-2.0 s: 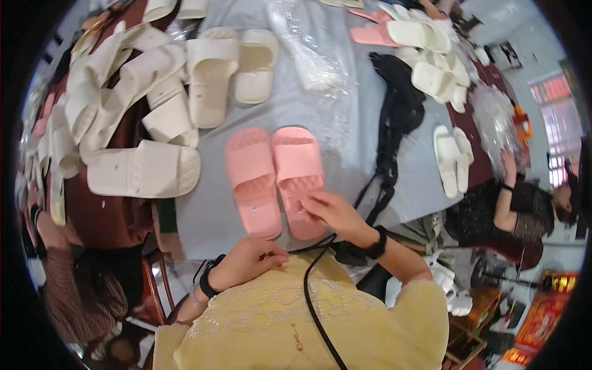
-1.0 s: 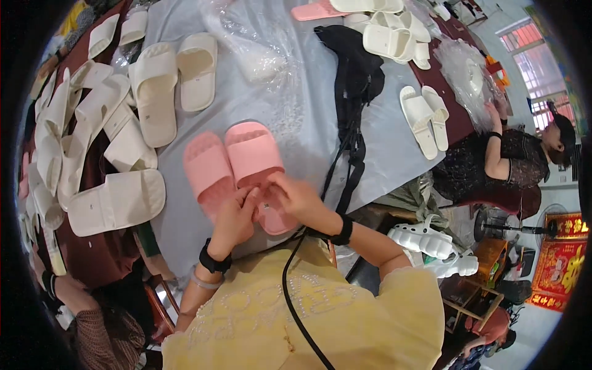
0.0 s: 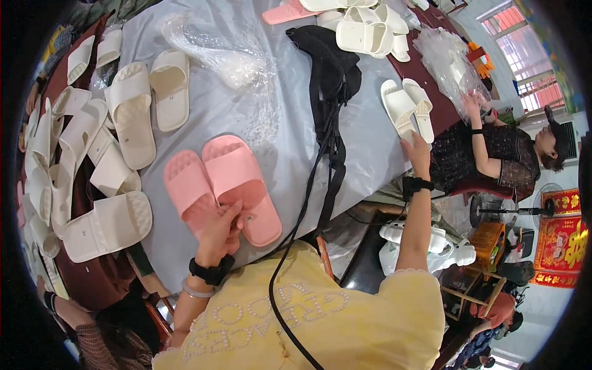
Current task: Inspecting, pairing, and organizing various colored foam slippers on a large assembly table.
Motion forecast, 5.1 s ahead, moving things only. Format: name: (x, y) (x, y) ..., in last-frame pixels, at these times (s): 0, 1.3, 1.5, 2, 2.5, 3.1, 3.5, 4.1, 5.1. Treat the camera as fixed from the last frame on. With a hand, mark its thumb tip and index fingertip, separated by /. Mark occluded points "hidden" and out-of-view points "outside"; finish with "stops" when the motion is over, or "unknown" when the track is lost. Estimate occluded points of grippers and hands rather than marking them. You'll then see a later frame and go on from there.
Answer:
thin clear plastic tie: (244, 212) (249, 215) (247, 213) (245, 213) (245, 212) (249, 215) (246, 227) (234, 161) (233, 159)
left hand: (237, 202)/(248, 211) (236, 203)/(246, 210) (235, 203)/(245, 211) (236, 203)/(247, 211) (237, 203)/(247, 212) (242, 215)/(253, 218) (246, 233)/(256, 235) (244, 189)/(249, 191) (243, 169)/(250, 173)
right hand: (405, 140)/(417, 132) (422, 143)/(424, 136) (414, 139)/(416, 133) (400, 135)/(410, 132) (415, 143)/(419, 136) (284, 193)/(282, 188) (249, 223)/(247, 219) (234, 144)/(229, 141) (233, 155)/(231, 159)

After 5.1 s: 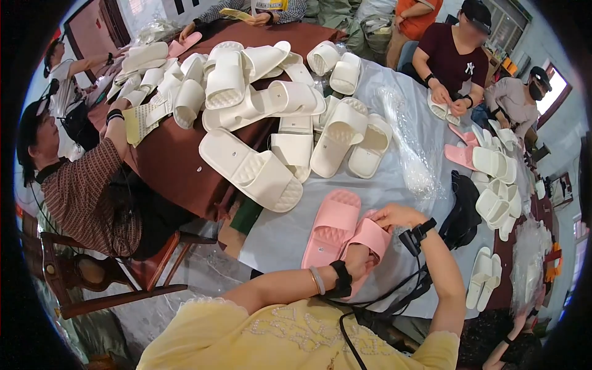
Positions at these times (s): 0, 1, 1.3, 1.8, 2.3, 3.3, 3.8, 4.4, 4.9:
pink foam slipper (left foot): (331, 231) (331, 231) (332, 229) (330, 228) (328, 229) (327, 231) (328, 244) (323, 257) (321, 257)
pink foam slipper (right foot): (364, 250) (361, 255) (361, 255) (361, 255) (361, 255) (361, 255) (362, 259) (358, 270) (356, 269)
thin clear plastic tie: (370, 227) (374, 205) (351, 205) (349, 205) (347, 211) (345, 209) (368, 206) (363, 229) (358, 228)
left hand: (369, 238)/(370, 245) (313, 242)/(315, 245) (320, 235)/(322, 229) (336, 231)/(335, 231) (346, 213)/(349, 209) (337, 229)/(339, 222) (365, 206)/(364, 201) (357, 226)/(358, 224) (354, 226)/(355, 225)
right hand: (375, 225)/(368, 226) (383, 197)/(380, 198) (355, 203)/(352, 203) (353, 203)/(352, 204) (347, 213)/(342, 215) (348, 212)/(345, 214) (375, 207)/(372, 205) (369, 235)/(370, 231) (363, 234)/(366, 230)

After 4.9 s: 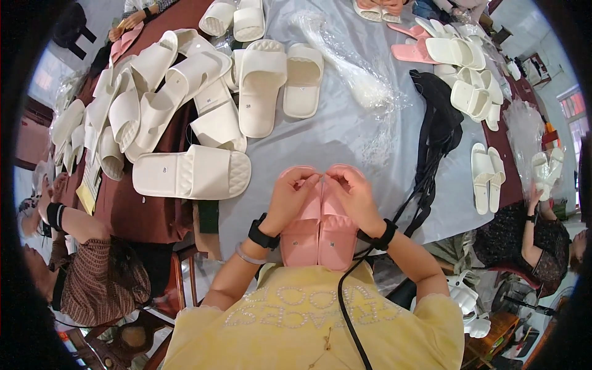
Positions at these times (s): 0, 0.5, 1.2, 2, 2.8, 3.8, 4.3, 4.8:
left hand: (316, 177)/(318, 174) (313, 176)/(318, 179) (318, 184)/(312, 190) (321, 185)/(318, 186) (319, 185)/(318, 184) (314, 181)/(312, 178) (319, 184)/(316, 181) (318, 185)/(316, 181)

